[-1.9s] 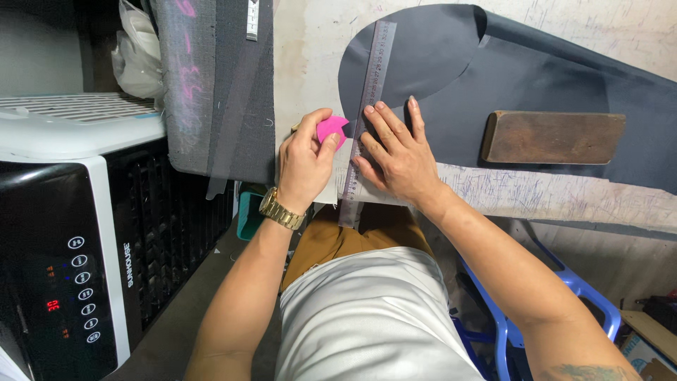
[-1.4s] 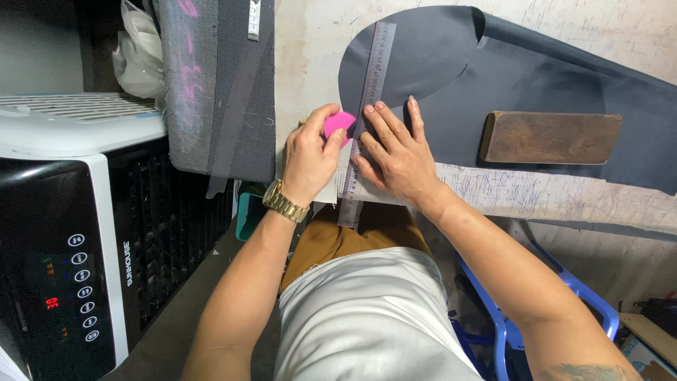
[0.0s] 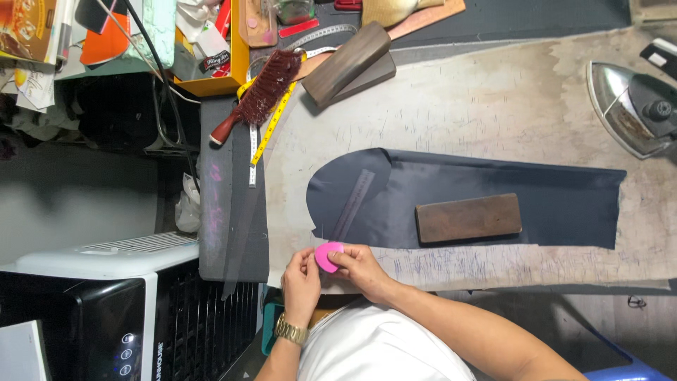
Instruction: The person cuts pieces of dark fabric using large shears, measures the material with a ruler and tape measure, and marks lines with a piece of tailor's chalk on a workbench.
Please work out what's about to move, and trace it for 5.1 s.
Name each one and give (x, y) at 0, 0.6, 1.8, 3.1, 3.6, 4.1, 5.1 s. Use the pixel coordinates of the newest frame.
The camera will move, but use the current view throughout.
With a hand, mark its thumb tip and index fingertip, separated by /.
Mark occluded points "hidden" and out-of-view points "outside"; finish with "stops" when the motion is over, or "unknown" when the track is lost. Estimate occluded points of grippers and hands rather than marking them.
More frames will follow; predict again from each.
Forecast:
pink tailor's chalk: (329, 256) (308, 216) hidden hidden hidden hidden hidden
left hand: (313, 257)/(314, 249) (300, 214)/(304, 209) (316, 92)/(320, 79) (567, 258)/(585, 248) (588, 244)/(582, 244) (584, 243)/(579, 243) outside
right hand: (328, 253)/(323, 258) (312, 218)/(302, 220) (514, 294)/(507, 290) outside outside outside outside

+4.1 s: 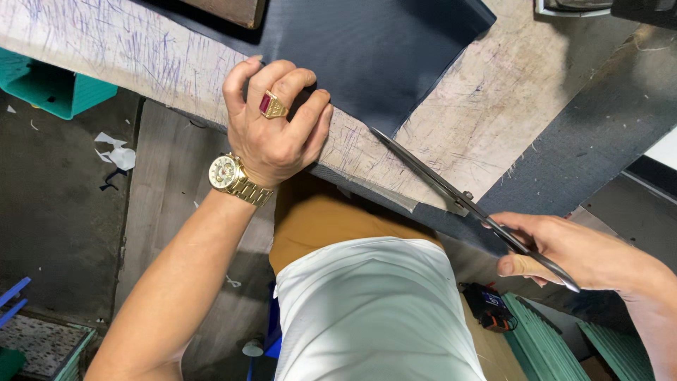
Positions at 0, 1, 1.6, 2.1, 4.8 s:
large metal shears: (471, 204) (467, 281) (345, 259) (310, 208) hidden
left hand: (325, 98)/(323, 96) (384, 245)/(383, 233) (278, 125)/(284, 123) (271, 129)/(278, 126) unknown
right hand: (493, 263)/(486, 252) (447, 324)/(435, 293) (295, 281)/(286, 267) (247, 219)/(261, 213) unknown

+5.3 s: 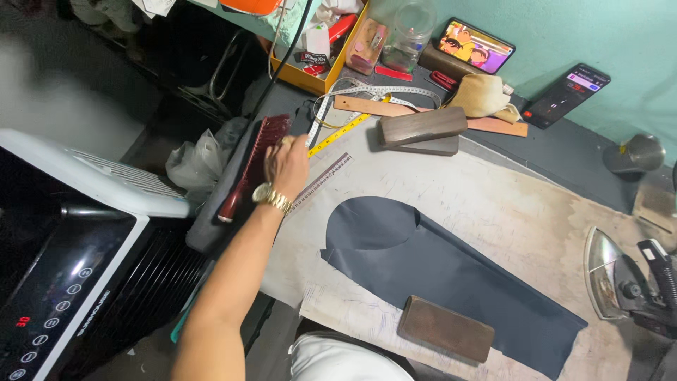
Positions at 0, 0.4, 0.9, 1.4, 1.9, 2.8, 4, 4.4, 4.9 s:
yellow and white tape measure: (344, 127) (359, 104) (328, 179) (352, 238) (365, 223) (497, 219) (460, 196) stops
left hand: (305, 146)/(306, 137) (339, 78)/(338, 83) (494, 231)/(490, 245) (328, 290)/(335, 282) (284, 167)/(285, 168) (405, 304)/(409, 298) (341, 241)/(335, 218) stops

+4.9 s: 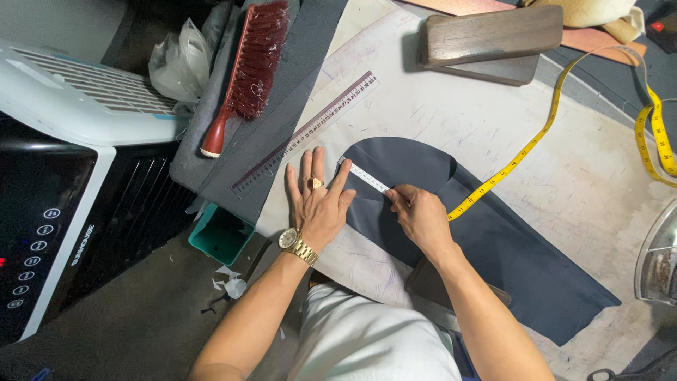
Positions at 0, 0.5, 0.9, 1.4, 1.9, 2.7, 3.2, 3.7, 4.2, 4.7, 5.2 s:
pink tailor's chalk: hidden hidden hidden hidden hidden hidden outside (508, 130) (588, 335) (598, 338) (594, 344)
yellow and white tape measure: (526, 151) (532, 228) (674, 334) (650, 342) (658, 345) (619, 312) (631, 326) (657, 348) (661, 357) (657, 357) (655, 356)
left hand: (352, 189)/(348, 159) (357, 188)/(354, 164) (355, 185)/(356, 163) (352, 182)/(351, 161) (358, 173)/(347, 167) outside outside unknown
right hand: (391, 192)/(392, 193) (483, 252)/(480, 253) (589, 329)/(596, 348) (601, 334)/(609, 350) (598, 335)/(598, 349) (564, 320)/(567, 335) (570, 320)/(584, 340) (590, 330)/(593, 341) (604, 342)/(605, 354) stops

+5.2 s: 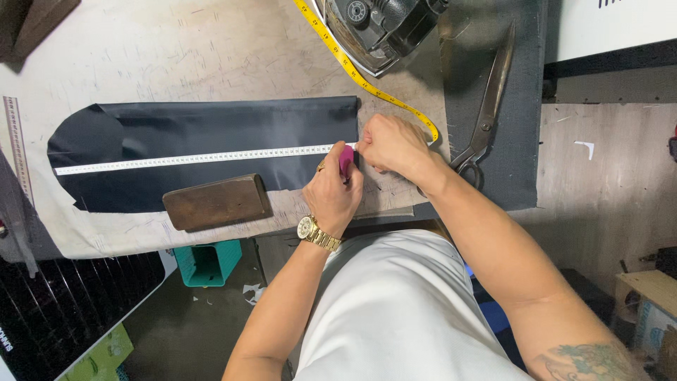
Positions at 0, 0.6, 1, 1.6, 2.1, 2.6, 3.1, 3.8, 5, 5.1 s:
pink tailor's chalk: (347, 161) (332, 189) (205, 201) outside hidden hidden hidden hidden hidden hidden
yellow and white tape measure: (428, 123) (430, 124) (427, 121) (334, 132) (33, 124) outside outside outside stops
brown rectangular weight block: (217, 203) (217, 203) (217, 203) (217, 203) (217, 203) (217, 203) (236, 216) (414, 140) (410, 129) (410, 129)
dark fabric piece: (207, 150) (207, 150) (207, 150) (207, 150) (207, 150) (207, 150) (207, 150) (213, 152) (26, 124) outside
left hand: (348, 165)/(342, 143) (334, 196)/(325, 175) (205, 208)/(180, 192) outside outside outside outside (142, 151)/(128, 143) outside outside
right hand: (368, 152)/(370, 163) (362, 151)/(368, 162) (360, 153)/(373, 168) (307, 164)/(315, 169) outside (130, 173)/(142, 141) (225, 232)/(216, 207) (385, 147)/(418, 130) (96, 63)/(49, 44) outside

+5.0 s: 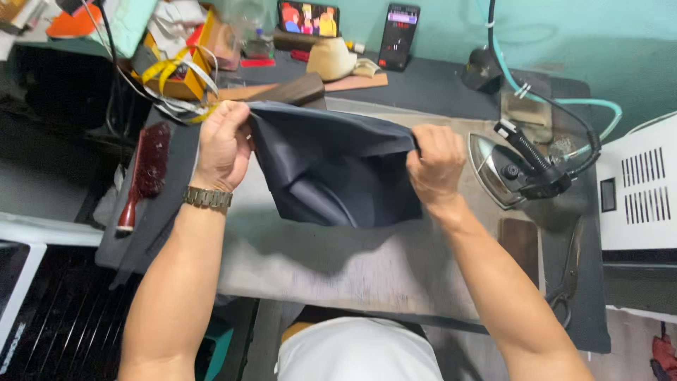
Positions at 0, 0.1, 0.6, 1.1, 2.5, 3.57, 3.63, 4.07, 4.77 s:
dark fabric piece: (333, 164) (317, 138) (340, 177) (335, 202) (341, 199) (318, 205) stops
long wooden ruler: (291, 87) (291, 87) (291, 87) (291, 87) (291, 87) (327, 71) (349, 56) (210, 131) (205, 189)
left hand: (246, 110)/(246, 117) (209, 101)/(208, 108) (257, 195)/(255, 190) (346, 224)/(355, 216) (279, 171)/(283, 166) (250, 65)/(272, 52) (249, 64)/(266, 48) (186, 178)/(197, 176) (180, 235)/(190, 245)
right hand: (418, 153)/(411, 138) (429, 144)/(423, 133) (390, 242)/(381, 227) (384, 265)/(389, 255) (397, 273)/(397, 263) (392, 247)/(399, 244) (377, 231)/(382, 228) (234, 60)/(240, 65) (214, 37)/(214, 46)

